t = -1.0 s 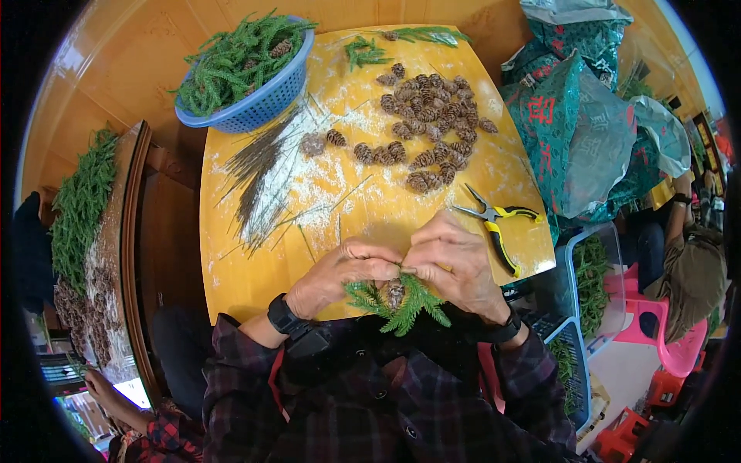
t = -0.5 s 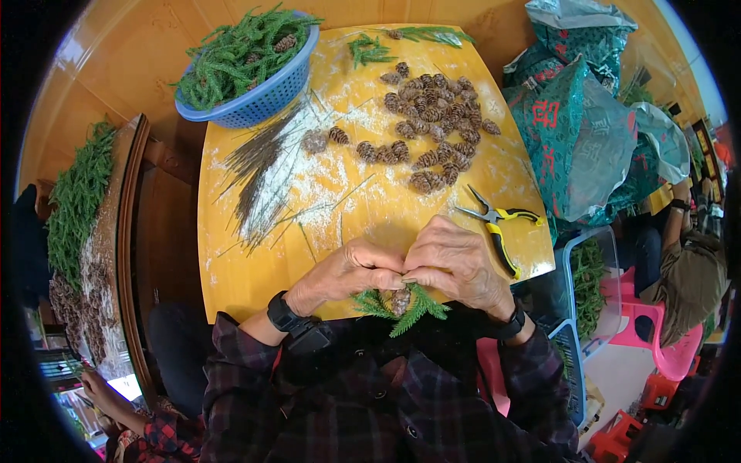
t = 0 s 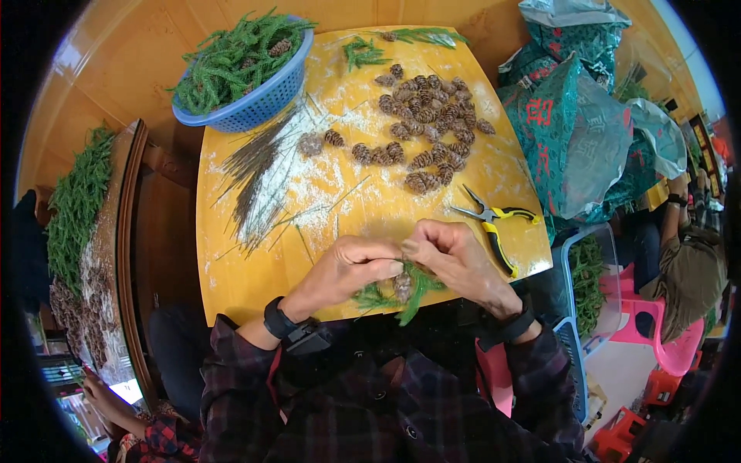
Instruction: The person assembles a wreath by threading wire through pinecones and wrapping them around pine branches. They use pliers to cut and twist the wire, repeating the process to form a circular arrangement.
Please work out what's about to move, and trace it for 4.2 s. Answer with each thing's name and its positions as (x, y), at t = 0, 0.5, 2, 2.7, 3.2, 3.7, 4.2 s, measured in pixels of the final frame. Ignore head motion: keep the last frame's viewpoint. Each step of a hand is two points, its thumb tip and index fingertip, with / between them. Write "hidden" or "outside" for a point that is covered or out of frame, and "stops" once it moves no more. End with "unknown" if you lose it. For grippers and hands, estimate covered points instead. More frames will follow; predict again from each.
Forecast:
pine sprig bundle with pinecone and wire: (402, 288) (399, 308) (394, 301) (398, 297) (409, 288) (406, 272) (406, 269)
yellow and black needle-nose pliers: (494, 222) (494, 222) (494, 222) (494, 222) (500, 225) (481, 250) (459, 257)
left hand: (397, 271)/(400, 266) (396, 278)/(404, 281) (395, 277)/(404, 280) (396, 274)/(402, 279) (402, 272)/(409, 270) (396, 255)/(402, 255) (398, 250)/(404, 249)
right hand: (405, 253)/(417, 264) (408, 276)/(414, 263) (425, 257)/(431, 247) (416, 262)/(426, 266) (492, 242)/(508, 205) (477, 258)/(490, 234) (454, 268)/(468, 248)

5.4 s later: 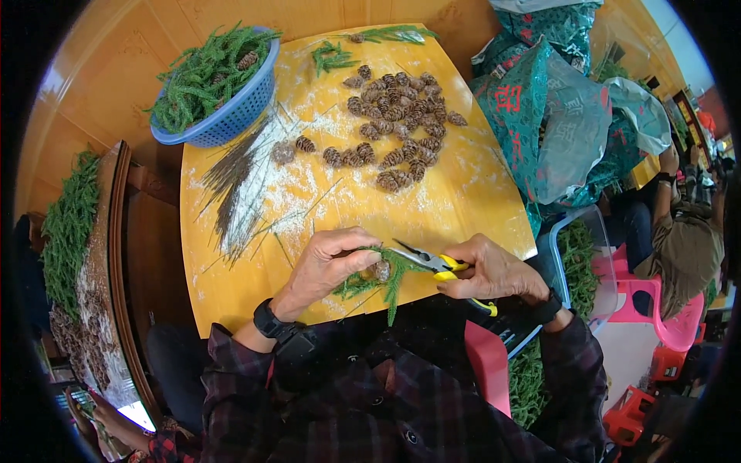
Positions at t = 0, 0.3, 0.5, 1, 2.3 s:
yellow and black needle-nose pliers: (447, 269) (442, 269) (440, 268) (434, 272) (479, 211)
right hand: (446, 290)/(445, 280) (442, 289)/(443, 281) (440, 287)/(442, 280) (435, 292)/(436, 286) (393, 271)/(396, 251)

